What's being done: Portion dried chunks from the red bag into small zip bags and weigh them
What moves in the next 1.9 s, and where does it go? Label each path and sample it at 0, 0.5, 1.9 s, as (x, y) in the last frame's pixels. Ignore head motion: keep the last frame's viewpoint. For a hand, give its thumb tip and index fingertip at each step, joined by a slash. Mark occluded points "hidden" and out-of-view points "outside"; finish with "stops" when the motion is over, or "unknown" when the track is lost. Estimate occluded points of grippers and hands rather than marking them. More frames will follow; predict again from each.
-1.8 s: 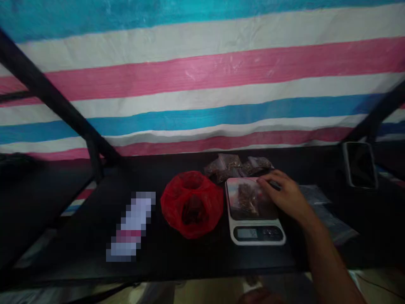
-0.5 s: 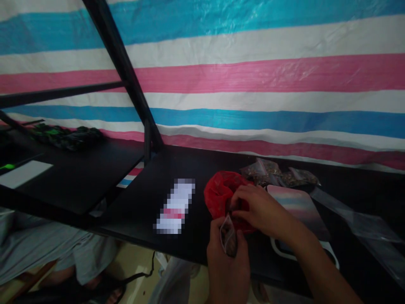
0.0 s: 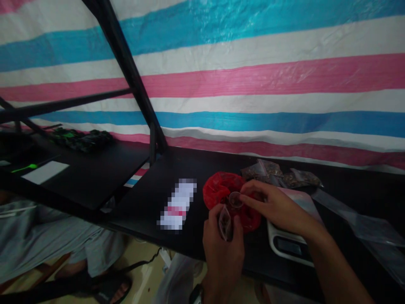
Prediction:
small zip bag of dried chunks: (225, 224) hidden (269, 212)
right hand: (238, 196)/(238, 198) (232, 212)/(230, 207) (285, 197)/(283, 206)

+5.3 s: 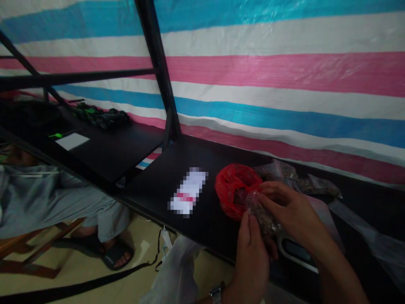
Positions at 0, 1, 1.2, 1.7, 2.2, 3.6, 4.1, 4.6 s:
small zip bag of dried chunks: (261, 214) (261, 218) (261, 218) (264, 212) (266, 206) (306, 208) (305, 213) (305, 213)
left hand: (254, 208)/(257, 208) (263, 214)/(254, 212) (263, 214)/(256, 213) (259, 223)/(256, 204) (252, 210)/(258, 200) unknown
right hand: (256, 193)/(259, 188) (259, 199)/(254, 192) (260, 200)/(256, 193) (278, 199)/(273, 190) (288, 196)/(286, 194) (332, 209)/(327, 204) (340, 201)/(337, 195) (331, 202)/(323, 198)

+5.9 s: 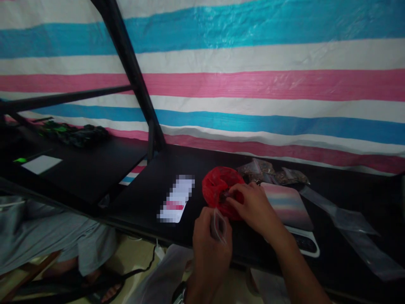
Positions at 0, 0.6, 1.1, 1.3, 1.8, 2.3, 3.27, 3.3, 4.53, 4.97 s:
small zip bag of dried chunks: (218, 226) (206, 211) (224, 204) (223, 203) (218, 203) (218, 202) (219, 202) (219, 202) (282, 202) (280, 201)
small clear plastic scoop cup: (224, 198) (223, 197) (233, 196) (231, 194) (234, 187) (225, 190) (228, 189) (230, 188) (229, 197) (229, 197)
left hand: (226, 218)/(223, 226) (215, 202)/(211, 208) (230, 198)/(227, 198) (233, 198)/(228, 194) (226, 194)/(222, 198) (221, 198)/(219, 195) (222, 195)/(221, 195) (222, 195)/(220, 196) (265, 230)/(268, 212) (274, 258)/(287, 254)
right hand: (229, 198)/(228, 197) (227, 192)/(226, 196) (235, 194)/(234, 190) (233, 202)/(231, 193) (235, 183)/(238, 181) (227, 194)/(228, 184) (231, 189)/(233, 181) (233, 187)/(235, 180) (295, 187)/(292, 192) (319, 184)/(311, 185)

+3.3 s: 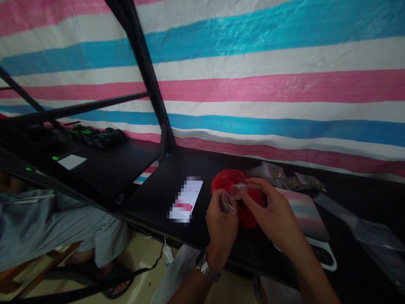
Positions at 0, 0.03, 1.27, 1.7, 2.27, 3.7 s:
small zip bag of dried chunks: (228, 204) (227, 204) (295, 208) (293, 207) (293, 207) (254, 203)
small clear plastic scoop cup: (237, 192) (239, 191) (237, 200) stops
left hand: (231, 197)/(229, 197) (231, 197)/(229, 198) (276, 236)/(279, 217) (285, 266)/(300, 263) unknown
right hand: (241, 191)/(242, 183) (242, 189)/(244, 183) (309, 193)/(306, 198) (336, 190)/(327, 192) (322, 189)/(314, 189) (250, 184)/(250, 182)

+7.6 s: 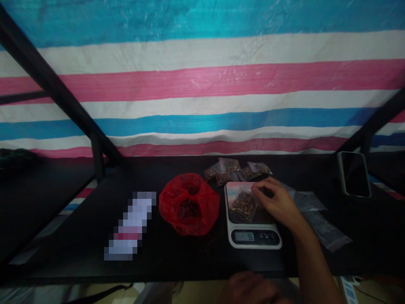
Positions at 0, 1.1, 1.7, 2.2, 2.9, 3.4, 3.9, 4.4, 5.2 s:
small zip bag of dried chunks: (244, 203) (176, 217) (183, 215) (190, 211) (176, 216) (185, 218) (183, 215) (180, 215) (188, 215)
small clear plastic scoop cup: (188, 211) hidden (201, 195) (202, 199) (198, 193) (177, 211) (200, 192) (195, 202) (182, 206)
right hand: (253, 186)/(251, 190) (188, 211)/(180, 205) (198, 198)/(199, 190) (196, 200)/(197, 198) (193, 189)/(196, 190) (179, 216)/(174, 202) (195, 195)/(198, 189) (189, 201)/(192, 202) (184, 211)/(180, 207)

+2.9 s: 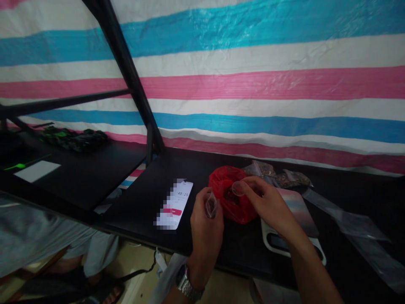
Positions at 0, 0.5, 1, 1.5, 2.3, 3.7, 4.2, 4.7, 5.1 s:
small zip bag of dried chunks: (211, 205) (218, 210) (216, 206) (212, 206) (220, 208) (282, 202) stops
small clear plastic scoop cup: (239, 188) (220, 200) (237, 188) (229, 197) (222, 197) (231, 196) stops
left hand: (218, 201)/(212, 190) (231, 200)/(227, 198) (224, 199)/(221, 201) (215, 204)/(215, 200) (228, 203)/(227, 197) (263, 240)/(255, 227) unknown
right hand: (237, 183)/(236, 184) (224, 204)/(221, 191) (234, 189)/(237, 184) (226, 194)/(228, 196) (227, 200)/(225, 196) (313, 185)/(306, 190) (314, 186)/(304, 189) (306, 189)/(298, 191) (309, 190)/(301, 189)

